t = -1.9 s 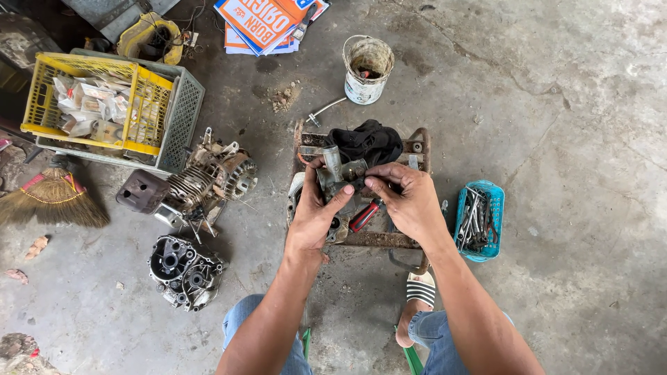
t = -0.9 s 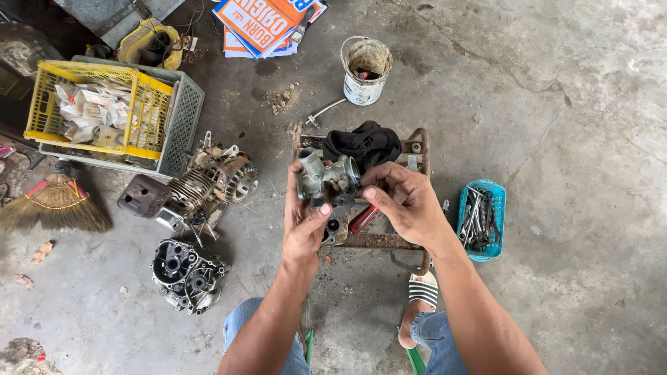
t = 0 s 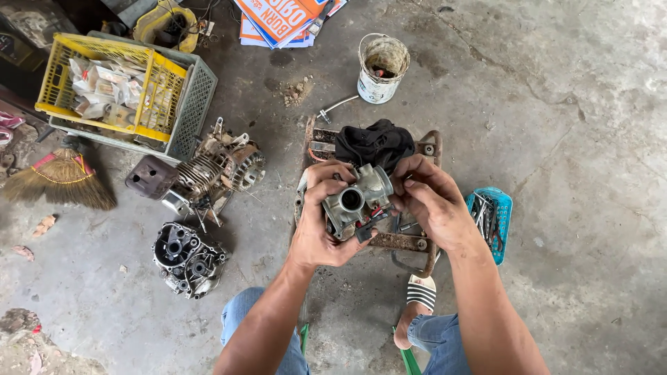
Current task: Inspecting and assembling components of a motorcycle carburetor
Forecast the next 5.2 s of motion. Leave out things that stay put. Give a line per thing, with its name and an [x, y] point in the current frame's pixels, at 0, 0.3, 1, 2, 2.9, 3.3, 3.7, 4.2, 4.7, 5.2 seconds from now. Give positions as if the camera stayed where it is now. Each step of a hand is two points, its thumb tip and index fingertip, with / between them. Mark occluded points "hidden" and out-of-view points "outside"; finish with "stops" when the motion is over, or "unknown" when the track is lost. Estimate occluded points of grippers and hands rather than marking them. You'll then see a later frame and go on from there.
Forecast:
grey metal carburetor: [356, 201] [346, 189] [345, 175] [346, 170] [332, 170] [337, 170] [341, 173] [342, 177] [335, 170] [337, 169]
small flat metal lever with a hole: hidden hidden hidden hidden [373, 178] [360, 186] [365, 180] [376, 183] [355, 191] [356, 188]
left hand: [377, 229]/[346, 187] [370, 218]/[332, 171] [376, 215]/[334, 157] [354, 197]/[331, 156] [328, 186]/[318, 157] [335, 186]/[322, 157] [344, 191]/[331, 157] [357, 208]/[331, 158] [345, 194]/[324, 158] [342, 191]/[322, 155]
right hand: [406, 183]/[397, 175] [385, 212]/[384, 201] [375, 189]/[375, 192] [359, 189]/[363, 189] [381, 183]/[377, 179] [370, 189]/[370, 174] [374, 183]/[380, 177] [385, 183]/[390, 176] [366, 191]/[370, 184] [365, 190]/[369, 189]

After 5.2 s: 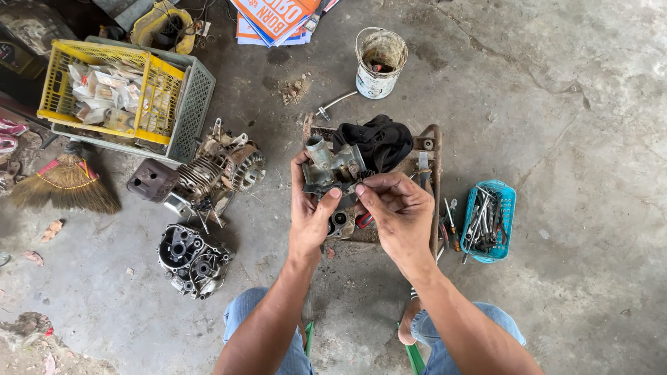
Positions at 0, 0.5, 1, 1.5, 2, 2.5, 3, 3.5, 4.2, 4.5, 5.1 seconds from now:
grey metal carburetor: [332, 170] [330, 172] [329, 170] [332, 171] [331, 170] [332, 169] [336, 172] stops
right hand: [361, 190]/[365, 189] [357, 191]/[362, 188] [353, 195]/[358, 187] [354, 191]/[361, 185] [355, 192]/[360, 187] [357, 194]/[361, 187] [359, 189]/[377, 190] [357, 194]/[377, 194] [361, 196]/[388, 204] [362, 197]/[382, 205] [353, 201]/[359, 193]

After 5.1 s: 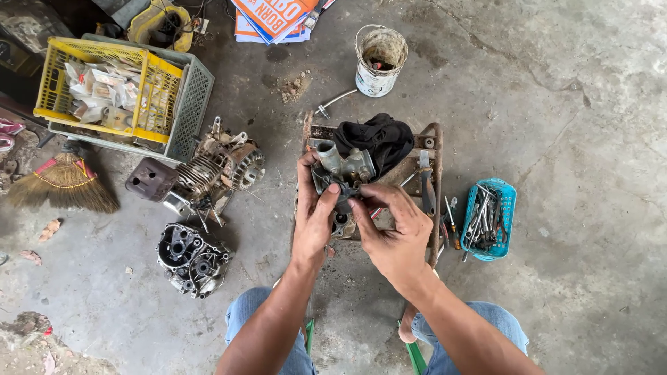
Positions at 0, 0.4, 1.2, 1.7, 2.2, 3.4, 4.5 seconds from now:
left hand: [334, 185]/[324, 158] [341, 186]/[329, 158] [336, 199]/[324, 160] [344, 193]/[331, 160] [341, 189]/[325, 159] stops
right hand: [355, 200]/[361, 192] [353, 200]/[354, 182] [356, 205]/[358, 200] [367, 199]/[364, 179] [369, 203]/[372, 183] [378, 187]/[388, 186] [375, 190]/[382, 197]

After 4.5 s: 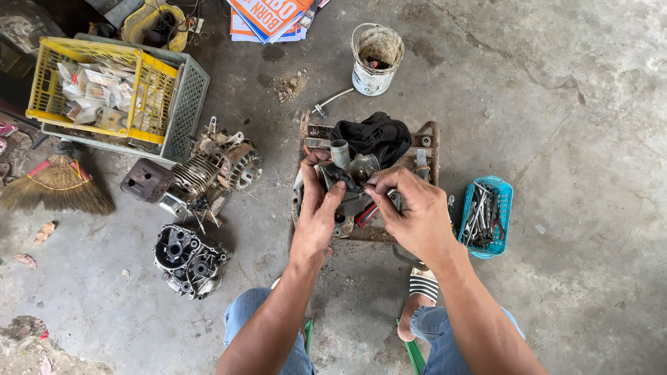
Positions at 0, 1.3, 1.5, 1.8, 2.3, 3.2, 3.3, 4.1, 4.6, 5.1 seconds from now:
grey metal carburetor: [349, 174] [349, 177] [348, 176] [349, 177] [338, 172] [331, 173] [332, 173] [339, 178] [344, 178] [347, 178]
small flat metal lever with a hole: [369, 186] [378, 180] [365, 189] [362, 189] [355, 186] [354, 190] [353, 192] [372, 192] [365, 192] [365, 188]
left hand: [337, 183]/[325, 160] [329, 175]/[330, 159] [329, 174]/[330, 159] [331, 174]/[331, 160] [320, 175]/[314, 158] [319, 181]/[305, 164] [317, 181]/[307, 162] [324, 176]/[320, 161] [331, 176]/[325, 160] [333, 178]/[328, 162]
right hand: [373, 188]/[380, 195] [389, 177]/[380, 167] [381, 185]/[371, 175] [373, 185]/[375, 183] [369, 186]/[377, 194] [363, 203]/[354, 185] [361, 203]/[352, 184] [376, 201]/[371, 187] [374, 190]/[375, 185] [370, 183]/[371, 181]

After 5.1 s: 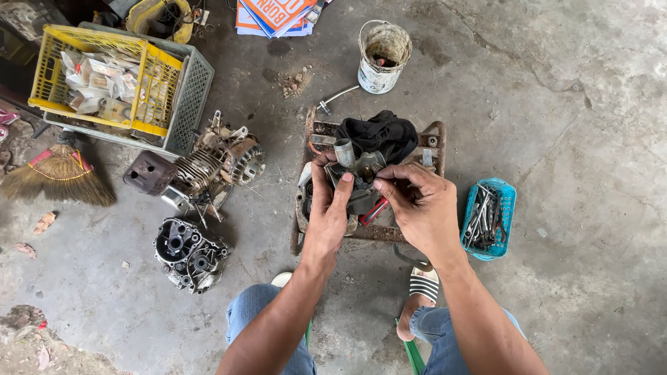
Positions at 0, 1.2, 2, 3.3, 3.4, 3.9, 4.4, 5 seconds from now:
right hand: [378, 181]/[379, 179] [372, 189]/[372, 168] [376, 193]/[376, 188] [381, 191]/[378, 196] [382, 190]/[377, 195] [380, 186]/[379, 198] [380, 182]/[376, 196] [379, 187]/[373, 195]

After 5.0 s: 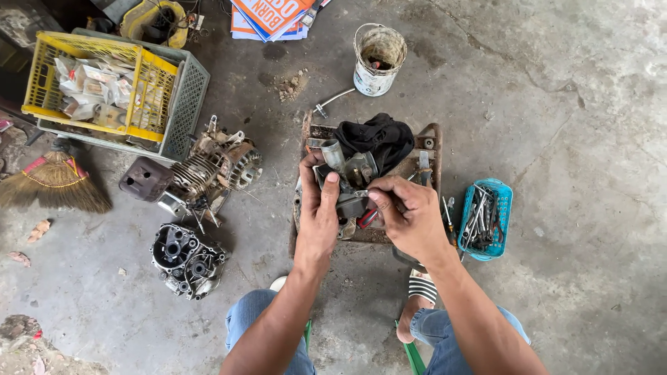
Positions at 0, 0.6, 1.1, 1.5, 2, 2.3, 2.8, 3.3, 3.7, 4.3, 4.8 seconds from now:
grey metal carburetor: [347, 176] [350, 176] [355, 179] [364, 189] [355, 186] [352, 183] [349, 182] [345, 175] [347, 176] [341, 178] [337, 178]
left hand: [328, 175]/[327, 157] [336, 173]/[331, 155] [343, 176]/[338, 159] [363, 188]/[357, 168] [343, 184]/[343, 167] [340, 184]/[336, 164] [338, 182]/[334, 164] [333, 179]/[325, 159] [336, 184]/[325, 163] [340, 190]/[318, 169] [333, 191]/[312, 170]
right hand: [377, 189]/[371, 197] [378, 196]/[377, 190] [378, 188]/[373, 186] [386, 199]/[382, 197] [379, 198]/[369, 184] [369, 211]/[359, 185] [374, 209]/[365, 190] [363, 203]/[368, 182] [364, 205]/[366, 193] [365, 201]/[366, 195] [361, 199]/[362, 192]

